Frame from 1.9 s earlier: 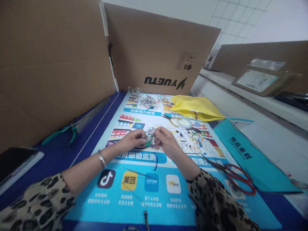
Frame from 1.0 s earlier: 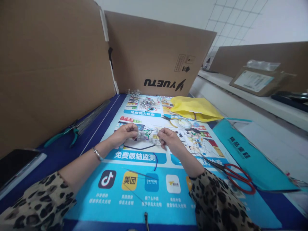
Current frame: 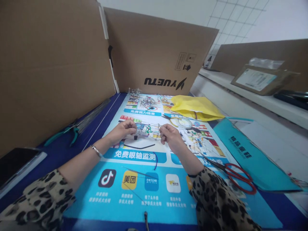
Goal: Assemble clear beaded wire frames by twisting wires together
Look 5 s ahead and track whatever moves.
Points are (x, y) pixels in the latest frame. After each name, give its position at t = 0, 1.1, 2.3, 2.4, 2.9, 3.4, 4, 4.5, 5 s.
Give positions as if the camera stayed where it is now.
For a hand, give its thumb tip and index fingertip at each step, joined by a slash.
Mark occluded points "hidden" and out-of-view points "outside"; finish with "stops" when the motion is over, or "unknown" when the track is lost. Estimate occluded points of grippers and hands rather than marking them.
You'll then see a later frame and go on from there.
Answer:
clear beaded wire frame with green ties: (147, 130) (152, 137) (143, 136) (143, 137) (144, 138) (146, 138) (147, 139) (147, 137) (145, 135)
left hand: (137, 131)/(135, 130) (146, 134)/(150, 125) (136, 138)/(136, 123) (134, 137)/(134, 123) (137, 145)/(139, 130) (138, 145)/(142, 137) (135, 142)/(132, 143) (142, 136)/(139, 139) (141, 132)/(137, 136)
right hand: (160, 128)/(161, 132) (157, 132)/(158, 135) (155, 140)/(155, 138) (156, 141)/(156, 139) (156, 141)/(156, 139) (156, 140)/(156, 138) (163, 137)/(162, 138) (154, 128)/(158, 135) (150, 127)/(154, 134)

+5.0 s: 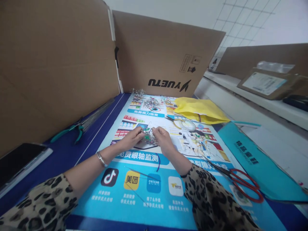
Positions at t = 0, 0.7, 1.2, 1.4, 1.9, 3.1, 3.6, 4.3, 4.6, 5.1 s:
left hand: (144, 133)/(141, 136) (139, 133)/(137, 136) (142, 134)/(139, 136) (145, 135)/(142, 137) (144, 137)/(141, 139) (134, 125)/(134, 122) (154, 146)/(157, 122) (147, 133)/(147, 130) (146, 135)/(146, 136) (147, 139)/(147, 135)
right hand: (154, 127)/(157, 135) (161, 126)/(163, 133) (156, 126)/(159, 134) (156, 126)/(158, 132) (154, 128)/(158, 134) (159, 128)/(162, 133) (159, 130)/(161, 134) (156, 131)/(155, 133) (155, 131)/(155, 134) (154, 132)/(154, 136)

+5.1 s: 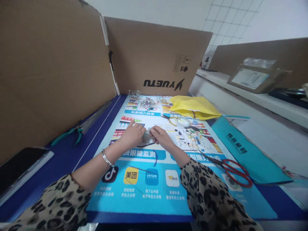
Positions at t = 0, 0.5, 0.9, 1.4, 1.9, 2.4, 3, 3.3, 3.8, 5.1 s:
clear beaded wire frame with green ties: (147, 136) (141, 135) (141, 136) (141, 135) (141, 136) (142, 136) (143, 136) (143, 136) (144, 136) (144, 133)
left hand: (144, 137)/(144, 133) (127, 135)/(130, 127) (133, 147)/(137, 129) (133, 140)/(131, 133) (133, 141)/(132, 135) (134, 139)/(133, 136) (134, 136)/(131, 133) stops
right hand: (151, 129)/(151, 133) (151, 130)/(151, 134) (151, 130)/(151, 134) (151, 130)/(151, 133) (151, 129)/(151, 133) (153, 134)/(152, 132) (155, 130)/(154, 133) (154, 130)/(154, 135) (155, 132)/(157, 134) (156, 126)/(159, 129)

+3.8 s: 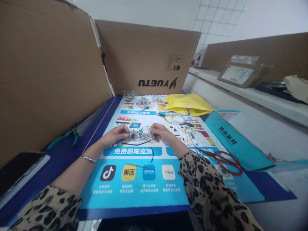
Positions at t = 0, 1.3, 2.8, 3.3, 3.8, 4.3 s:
left hand: (130, 135)/(127, 133) (131, 134)/(129, 133) (134, 134)/(132, 132) (132, 136)/(135, 138) (134, 133)/(132, 133) (130, 135)/(135, 136)
right hand: (150, 129)/(153, 131) (150, 124)/(155, 127) (149, 127)/(150, 127) (151, 124)/(151, 127) (147, 129)/(146, 128) (152, 124)/(151, 127)

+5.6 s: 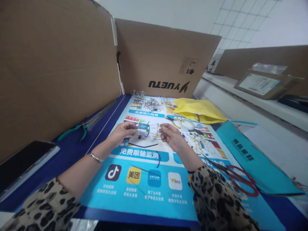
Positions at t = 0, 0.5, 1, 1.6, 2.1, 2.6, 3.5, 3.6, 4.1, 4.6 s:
clear beaded wire frame with green ties: (148, 131) (149, 136) (148, 134) (149, 135) (148, 135) (147, 133) (144, 132) (149, 130) (150, 135) (143, 135)
left hand: (137, 132)/(136, 128) (144, 137)/(142, 134) (141, 134)/(138, 132) (145, 135)/(142, 134) (146, 136)/(142, 135) (139, 133)/(136, 131) (136, 129)/(136, 128) (137, 132)/(141, 133) (141, 135)/(142, 133) (139, 132)/(137, 130)
right hand: (163, 127)/(163, 126) (154, 129)/(153, 129) (157, 129)/(157, 128) (153, 129)/(155, 129) (152, 130)/(154, 130) (157, 131)/(158, 129) (154, 134)/(152, 130) (158, 130)/(158, 127) (158, 132)/(159, 129) (152, 140)/(145, 139)

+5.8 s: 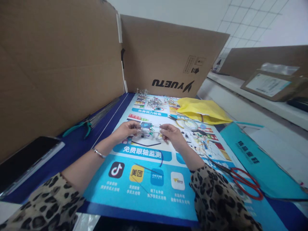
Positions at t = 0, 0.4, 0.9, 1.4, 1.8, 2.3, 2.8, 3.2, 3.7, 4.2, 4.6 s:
left hand: (142, 132)/(140, 130) (143, 135)/(144, 134) (143, 135)/(144, 134) (144, 135)/(143, 132) (148, 138)/(147, 136) (137, 130)/(139, 130) (142, 131)/(140, 130) (144, 137)/(148, 139) (143, 132)/(141, 130) (136, 130)/(139, 127) (136, 127)/(138, 123)
right hand: (160, 130)/(159, 128) (155, 134)/(154, 132) (155, 134)/(155, 131) (162, 129)/(162, 127) (160, 129)/(161, 128) (160, 134)/(158, 133) (158, 135)/(154, 135) (163, 128)/(163, 126) (158, 134)/(155, 130) (160, 131)/(160, 126) (158, 131)/(159, 125)

